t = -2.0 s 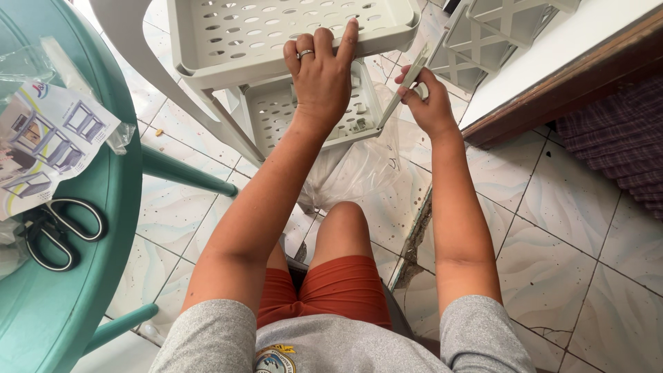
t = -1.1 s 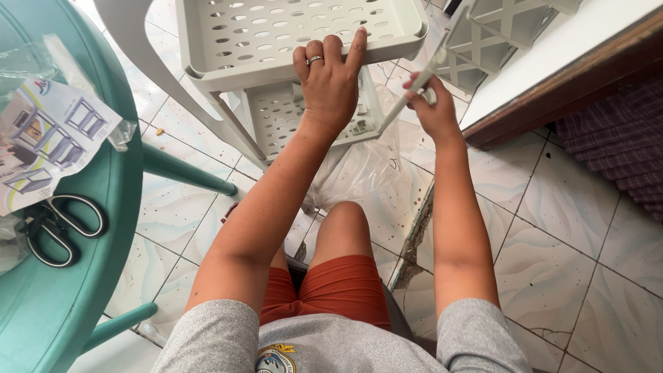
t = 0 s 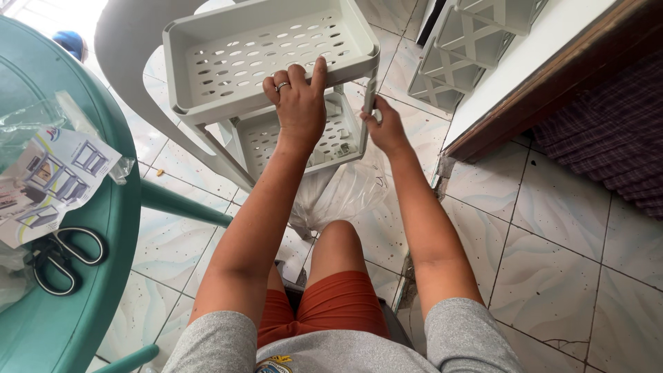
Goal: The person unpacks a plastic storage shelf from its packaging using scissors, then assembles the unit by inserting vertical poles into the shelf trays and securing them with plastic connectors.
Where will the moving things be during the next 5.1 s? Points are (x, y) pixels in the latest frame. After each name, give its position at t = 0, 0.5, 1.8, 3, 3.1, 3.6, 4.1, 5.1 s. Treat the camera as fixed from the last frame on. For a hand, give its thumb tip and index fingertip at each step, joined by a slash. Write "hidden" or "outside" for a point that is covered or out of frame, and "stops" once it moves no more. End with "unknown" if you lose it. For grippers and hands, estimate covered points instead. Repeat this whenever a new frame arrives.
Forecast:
grey plastic shelf unit with perforated trays: (278, 83) (275, 84) (267, 83) (276, 83) (276, 87) (275, 88) (268, 77) (305, 77)
grey plastic shelf pole: (369, 109) (368, 108) (355, 145) (334, 155) (336, 157) (339, 146) (339, 134) (368, 118)
small white plastic connector: (377, 115) (377, 110) (362, 166) (352, 148) (352, 155) (352, 147) (352, 146) hidden
left hand: (307, 88)/(320, 58) (327, 90)/(328, 58) (364, 82)/(365, 56) unknown
right hand: (362, 113)/(366, 101) (362, 108)/(366, 95) (356, 158)/(355, 146) (337, 150)/(342, 138) (335, 149)/(342, 137) (335, 150)/(341, 138) (336, 147)/(341, 138) (369, 105)/(381, 95)

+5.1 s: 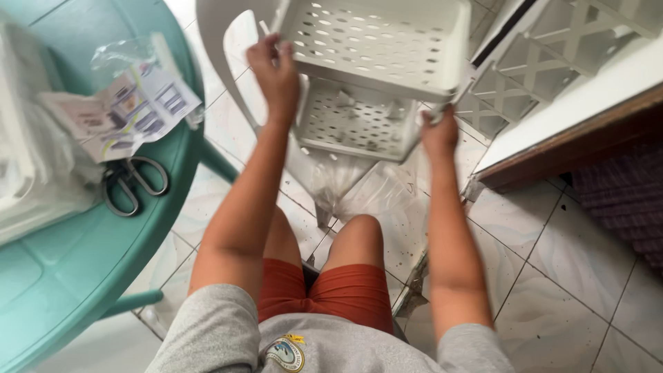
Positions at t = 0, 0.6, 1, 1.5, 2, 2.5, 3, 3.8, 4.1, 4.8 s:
grey plastic shelf unit with perforated trays: (368, 70) (364, 64) (353, 72) (364, 70) (368, 77) (348, 93) (361, 82) (342, 65) (326, 70) (342, 73)
grey plastic shelf pole: (429, 122) (402, 109) (373, 94) stops
small white plastic connector: hidden (421, 99) (370, 98) (378, 96) (381, 102) (382, 94) (316, 66) (319, 110) (315, 128) (377, 211)
left hand: (294, 46)/(288, 33) (298, 76)/(304, 67) (298, 84)/(292, 67) (345, 60)/(335, 35) (313, 62)/(283, 60) (277, 67)/(281, 75) (293, 78)/(298, 84) (285, 92)/(286, 89) (305, 146)/(292, 123) (323, 131)/(313, 116)
right hand: (420, 111)/(434, 104) (416, 98)/(413, 83) (362, 96)/(350, 81) (368, 99)/(357, 85) (371, 97)/(364, 87) (364, 89)/(360, 84) (315, 33)/(306, 49) (335, 92)/(314, 95) (324, 124)/(320, 122) (381, 198)/(374, 191)

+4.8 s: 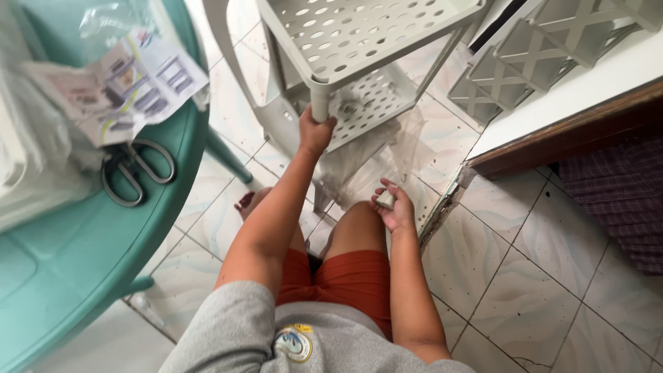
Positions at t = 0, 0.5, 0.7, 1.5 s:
grey plastic shelf unit with perforated trays: (357, 57) (354, 47) (350, 35) (385, 31)
left hand: (335, 117)/(326, 102) (312, 95)/(306, 73) (306, 78)/(298, 50) (298, 85)/(294, 54)
right hand: (391, 188)/(383, 181) (327, 177)/(335, 170) (326, 178)/(330, 168) (376, 134)/(373, 130)

